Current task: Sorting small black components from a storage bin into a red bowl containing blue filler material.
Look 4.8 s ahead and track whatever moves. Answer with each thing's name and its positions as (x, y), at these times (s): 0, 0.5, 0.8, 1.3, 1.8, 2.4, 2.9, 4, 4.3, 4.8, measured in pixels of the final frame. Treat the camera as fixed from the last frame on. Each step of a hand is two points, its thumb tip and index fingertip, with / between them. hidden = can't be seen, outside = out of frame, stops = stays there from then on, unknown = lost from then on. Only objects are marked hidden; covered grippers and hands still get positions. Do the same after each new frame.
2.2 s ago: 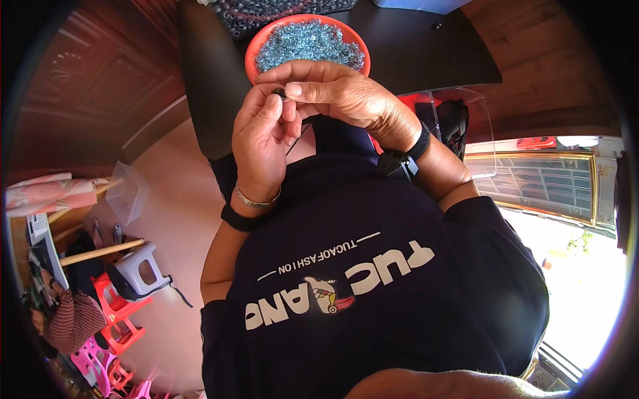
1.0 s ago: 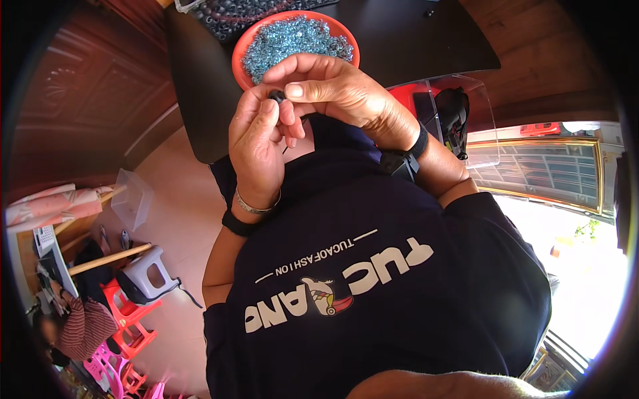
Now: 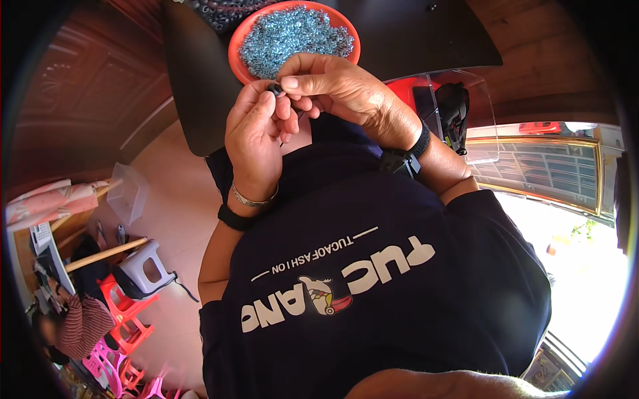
small black plastic component: (275, 90) (273, 89) (276, 90) (279, 89) (281, 93) (295, 113) (295, 109) outside hidden hidden
left hand: (262, 90)/(282, 88) (261, 91)/(282, 83) (263, 92)/(283, 86) (266, 92)/(286, 86) (269, 94)/(285, 88) (287, 109)/(307, 113) (286, 106)/(306, 109) (257, 93)/(270, 96) (257, 89)/(268, 94) (244, 91)/(253, 95)
right hand: (284, 80)/(283, 87) (293, 84)/(284, 78) (290, 88)/(289, 87) (294, 86)/(288, 84) (295, 92)/(294, 89) (303, 118)/(278, 94) (309, 123)/(279, 97) outside outside outside

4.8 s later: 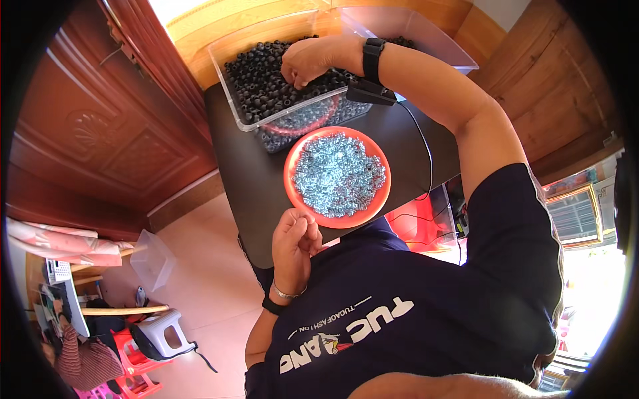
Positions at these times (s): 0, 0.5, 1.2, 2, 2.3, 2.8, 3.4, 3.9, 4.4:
right hand: (297, 86)/(292, 82) (316, 51)/(314, 43) (303, 55)/(297, 55) (299, 54)/(303, 51) (296, 35)/(300, 34) (307, 73)/(291, 65) (347, 60)/(345, 59) (329, 61)/(328, 56) (328, 62)/(323, 53)

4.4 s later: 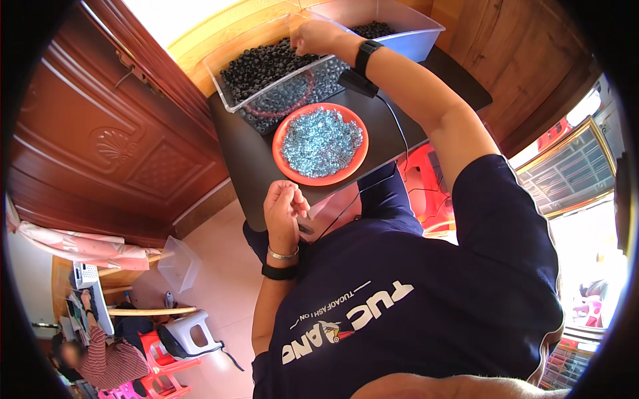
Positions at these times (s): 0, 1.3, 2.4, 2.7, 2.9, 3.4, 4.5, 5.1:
small black plastic component: hidden (293, 165) (295, 183) (283, 185) (284, 184) (276, 145) (276, 155) (277, 148)
left hand: (288, 186)/(294, 190) (283, 169)/(295, 164) (284, 186)/(299, 178) (276, 187)/(288, 186) (275, 186)/(288, 183) (270, 147)/(273, 138) (269, 155)/(275, 149) (270, 148)/(277, 144)
right hand: (302, 54)/(297, 48) (302, 175)/(293, 161) (311, 177)/(307, 167) (340, 154)/(338, 147) (331, 145)/(330, 139) (325, 122)/(324, 101) (318, 109)/(314, 108) (318, 115)/(314, 111)

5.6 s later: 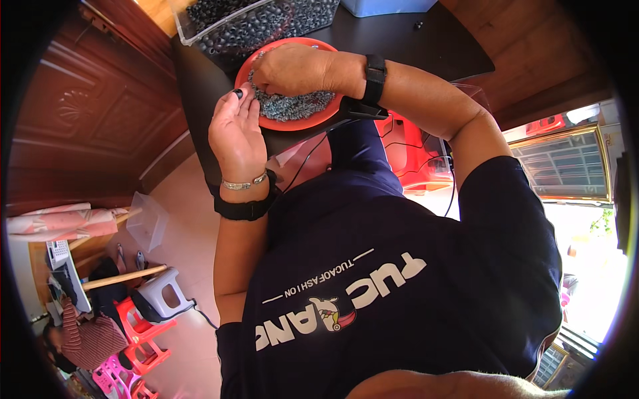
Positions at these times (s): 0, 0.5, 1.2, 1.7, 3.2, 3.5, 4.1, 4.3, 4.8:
small black plastic component: (239, 94) (257, 89) (266, 83) (266, 81) (271, 81) (277, 83) (278, 88) hidden hidden
small translucent blue piece: hidden (271, 71) (274, 80) (278, 83) (283, 83) (287, 85) (283, 84) hidden hidden
left hand: (229, 94)/(238, 89) (249, 93)/(261, 89) (258, 84)/(271, 81) (254, 82)/(270, 80) (260, 83)/(275, 79) (265, 85)/(281, 79) (267, 89)/(280, 87) (274, 94)/(285, 96) (266, 105)/(286, 99)
right hand: (272, 91)/(270, 85) (272, 67)/(267, 71) (276, 76)/(278, 75) (283, 80)/(281, 77) (309, 71)/(301, 66) (293, 83)/(289, 83) (290, 82)/(287, 79) (295, 90)/(293, 84) (279, 110)/(273, 105)

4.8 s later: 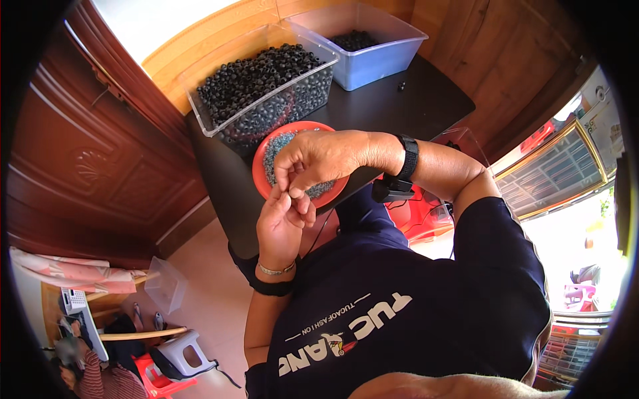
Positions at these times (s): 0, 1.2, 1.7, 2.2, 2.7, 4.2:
small black plastic component: hidden (253, 199) (256, 200) (250, 205) (242, 230) (240, 226)
left hand: (282, 192)/(298, 184) (244, 199)/(259, 199) (246, 200)/(261, 202) (240, 204)/(257, 206) (234, 230)/(248, 230) (236, 228)/(244, 223)
right hand: (295, 196)/(288, 192) (291, 57)/(294, 52) (249, 81)/(248, 80) (283, 69)/(279, 69) (277, 49)/(277, 48) (272, 110)/(263, 110)

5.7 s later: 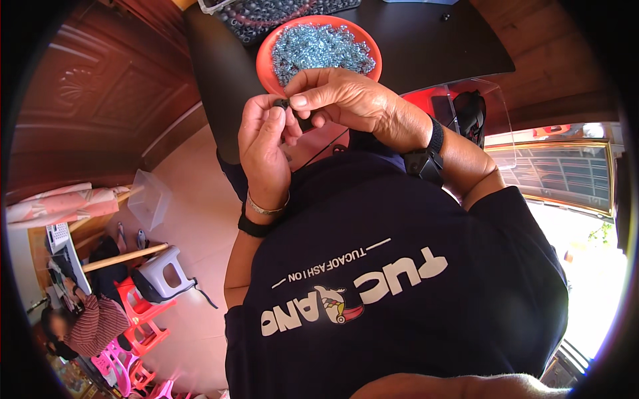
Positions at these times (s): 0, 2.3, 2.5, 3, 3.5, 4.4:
small black plastic component: (281, 104) (278, 116) (281, 116) (286, 119) (289, 125) (290, 125)
left hand: (272, 105)/(284, 100) (268, 116)/(283, 114) (272, 117)/(287, 115) (280, 120)/(292, 117) (283, 123)/(298, 121) (281, 125)/(296, 121)
right hand: (294, 99)/(287, 99) (298, 111)/(293, 107) (295, 114)/(293, 110) (298, 120)/(297, 113) (300, 128)/(301, 121) (305, 124)/(272, 116)

